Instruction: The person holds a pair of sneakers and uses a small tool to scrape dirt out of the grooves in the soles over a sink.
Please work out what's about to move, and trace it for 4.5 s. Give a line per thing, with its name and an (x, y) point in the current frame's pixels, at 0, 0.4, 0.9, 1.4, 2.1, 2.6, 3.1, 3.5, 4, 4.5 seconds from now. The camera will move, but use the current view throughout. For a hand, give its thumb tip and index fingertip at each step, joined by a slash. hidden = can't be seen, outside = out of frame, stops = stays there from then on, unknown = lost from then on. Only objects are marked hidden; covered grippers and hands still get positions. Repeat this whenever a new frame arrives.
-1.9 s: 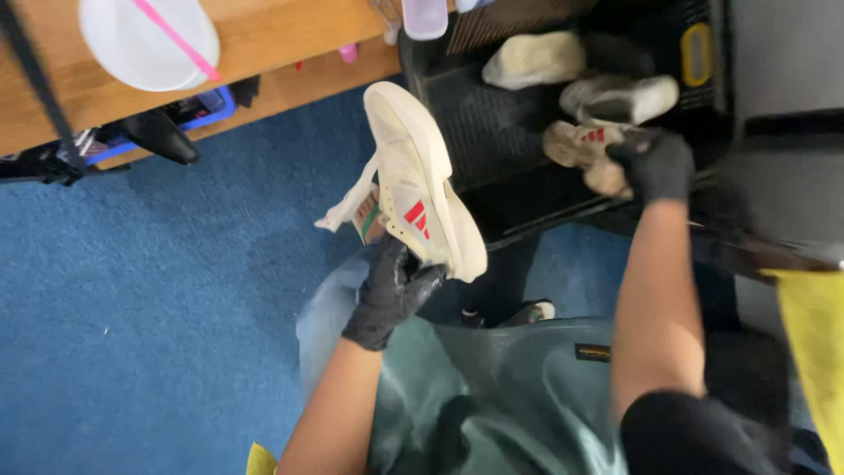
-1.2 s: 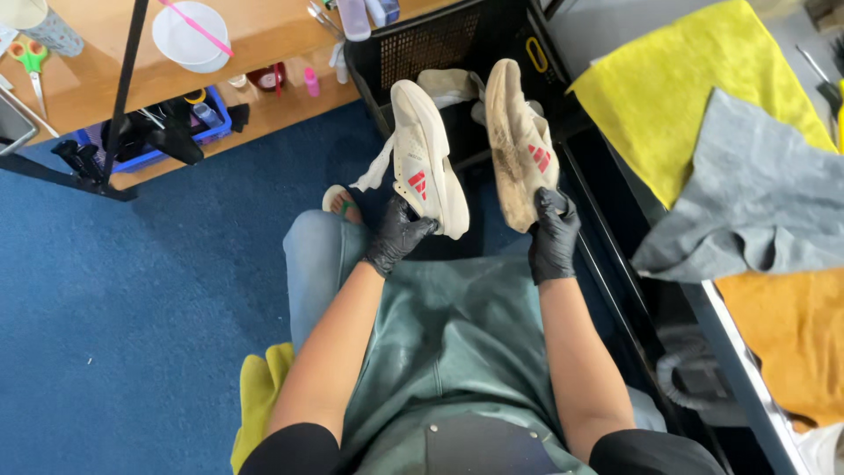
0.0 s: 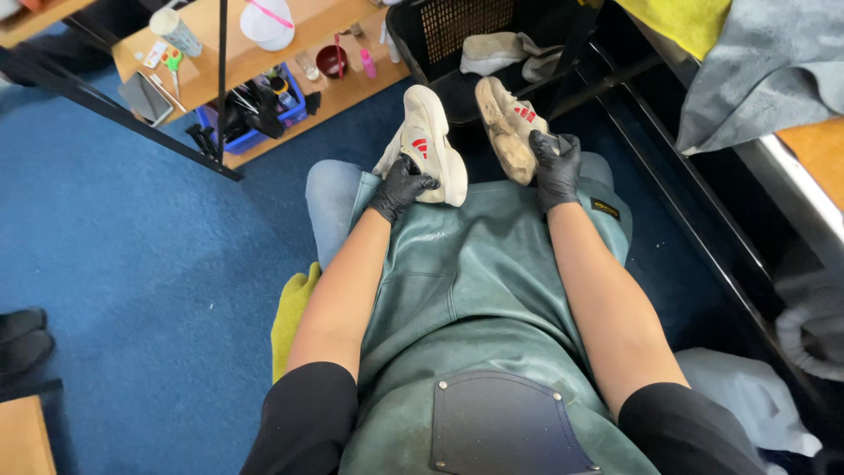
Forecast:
clean white sneaker with red stripes: (429, 146) (427, 149) (418, 125) (420, 122) (414, 125) (339, 156) (269, 208) (258, 216) (284, 190) (294, 183)
muddy white sneaker with red stripes: (510, 128) (512, 126) (497, 95) (507, 92) (508, 90) (421, 90) (313, 135) (303, 139) (338, 117) (355, 108)
left hand: (443, 186)/(440, 171) (440, 189)/(439, 174) (440, 181)/(434, 162) (444, 178)/(435, 160) (442, 178)/(437, 156) (381, 188)/(369, 175) (322, 227)/(300, 209) (313, 240)/(293, 225) (333, 220)/(319, 207) (341, 214)/(325, 197)
right hand: (527, 125)/(549, 133) (522, 129)/(542, 143) (513, 138)/(531, 149) (519, 136)/(536, 150) (519, 136)/(539, 148) (451, 125)/(468, 132) (353, 153)/(371, 146) (345, 155)/(364, 149) (376, 139)/(397, 138) (394, 131)/(413, 130)

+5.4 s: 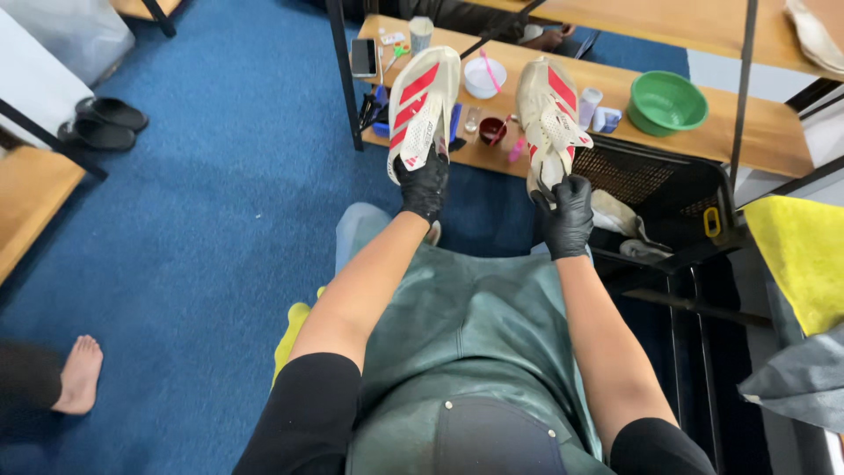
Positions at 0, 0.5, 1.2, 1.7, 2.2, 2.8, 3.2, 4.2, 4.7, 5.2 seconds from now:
clean white sneaker with red stripes: (421, 113) (442, 92) (454, 107) (459, 106) (539, 92) (687, 138) (772, 225) (757, 276) (784, 275) (720, 312)
muddy white sneaker with red stripes: (550, 123) (565, 98) (558, 115) (567, 123) (682, 146) (769, 295) outside outside outside (751, 455)
left hand: (444, 142)/(429, 120) (465, 133)/(446, 115) (427, 131)/(457, 118) (476, 159)/(476, 137) (488, 150)/(489, 109) (663, 139)/(691, 88) (802, 185)/(837, 157) (815, 224)/(838, 255) (813, 224)/outside (738, 219)/(790, 284)
right hand: (534, 194)/(557, 196) (549, 178)/(567, 191) (548, 187)/(566, 198) (559, 197)/(574, 206) (640, 220)/(675, 220) outside outside outside outside outside

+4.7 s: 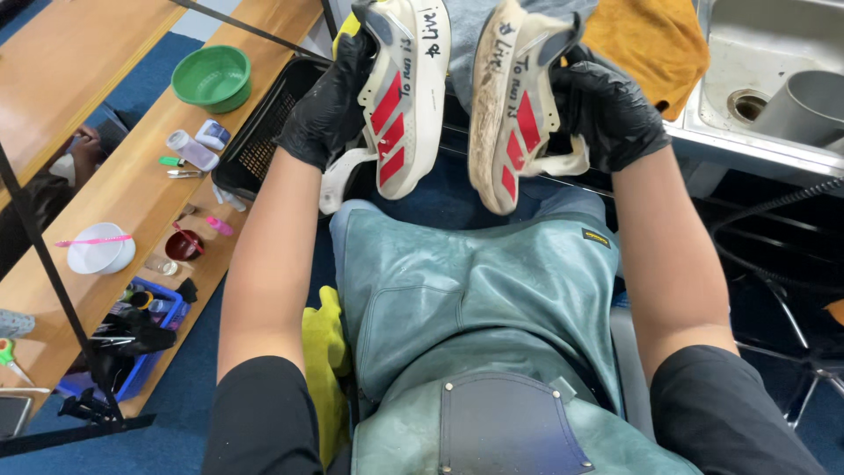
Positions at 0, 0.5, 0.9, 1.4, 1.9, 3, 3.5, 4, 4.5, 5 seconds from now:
clean white sneaker with red stripes: (406, 95) (426, 141) (435, 153) (432, 154) (439, 157) (431, 155) stops
muddy white sneaker with red stripes: (514, 103) (533, 163) (535, 160) (527, 168) (524, 167) (516, 165) stops
left hand: (369, 61)/(394, 36) (349, 101)/(412, 86) (369, 106)/(425, 95) (369, 107)/(419, 93) (371, 108)/(433, 105) (355, 113)/(425, 102) (352, 113)/(421, 102) stops
right hand: (568, 82)/(553, 62) (558, 160)/(562, 123) (561, 163)/(564, 130) (550, 168)/(553, 135) (552, 167)/(554, 135) (537, 164)/(545, 124) (538, 163)/(545, 126) (538, 163)/(546, 126) (536, 166)/(543, 126) (533, 169)/(539, 127)

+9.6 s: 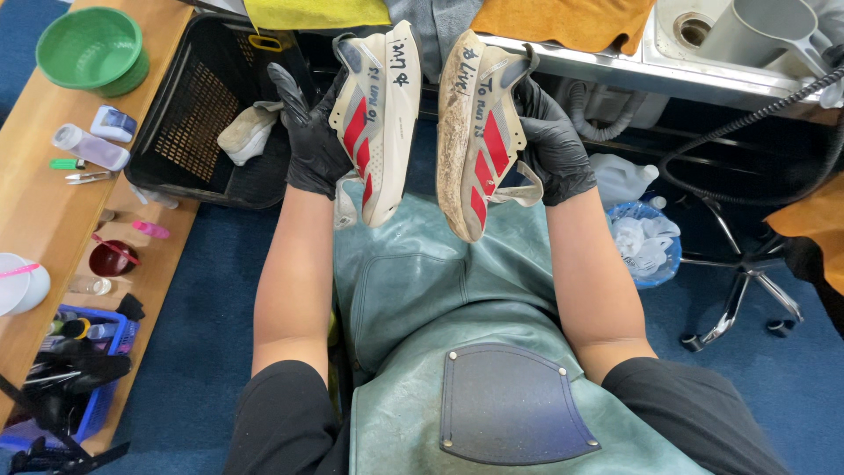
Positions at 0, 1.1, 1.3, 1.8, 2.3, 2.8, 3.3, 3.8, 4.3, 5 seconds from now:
clean white sneaker with red stripes: (380, 121) (379, 111) (373, 115) (370, 139) (388, 91) (378, 55) (397, 64) (407, 66) stops
muddy white sneaker with red stripes: (480, 132) (483, 130) (485, 129) (507, 147) (517, 66) (507, 70) (506, 64) (509, 64) stops
left hand: (276, 80)/(366, 55) (368, 110)/(346, 49) (365, 119)/(352, 76) (368, 111)/(339, 92) (409, 125)/(393, 106) (400, 142)/(388, 100) (404, 155)/(397, 121) (407, 159)/(405, 131) (411, 164)/(412, 134) (412, 164)/(410, 129)
right hand: (504, 127)/(503, 84) (519, 109)/(510, 92) (532, 89)/(524, 107) (515, 100)/(530, 113) (503, 140)/(517, 122) (506, 114)/(514, 98) (511, 109)/(519, 97) (516, 102)/(525, 89) stops

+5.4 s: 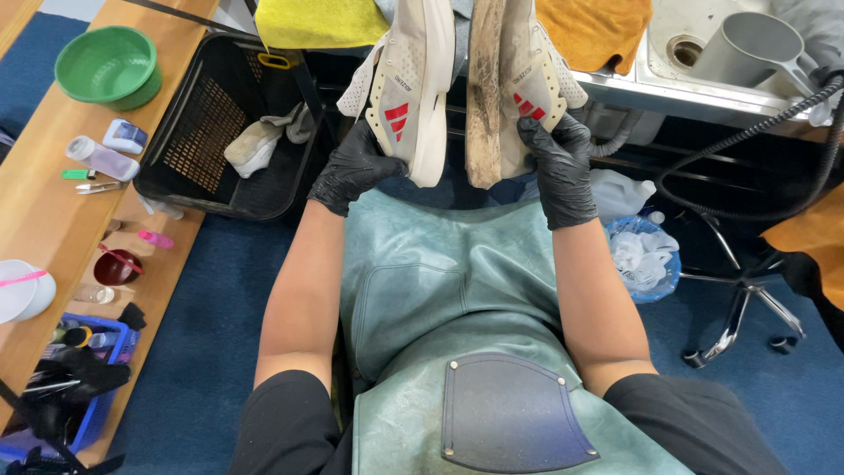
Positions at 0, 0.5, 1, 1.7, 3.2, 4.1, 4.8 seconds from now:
clean white sneaker with red stripes: (411, 84) (411, 84) (412, 84) (410, 85) (373, 91) stops
muddy white sneaker with red stripes: (510, 86) (513, 86) (513, 86) (514, 87) (544, 98) stops
left hand: (411, 175)/(412, 144) (409, 177)/(411, 143) (409, 176)/(409, 142) (405, 173)/(406, 141) (342, 125)/(362, 97) (348, 133)/(365, 99) (344, 127)/(366, 102)
right hand: (515, 125)/(525, 111) (516, 124)/(526, 111) (518, 124)/(529, 112) (530, 119)/(535, 111) (587, 119)/(587, 91) (587, 116)/(584, 88) (589, 117)/(599, 96)

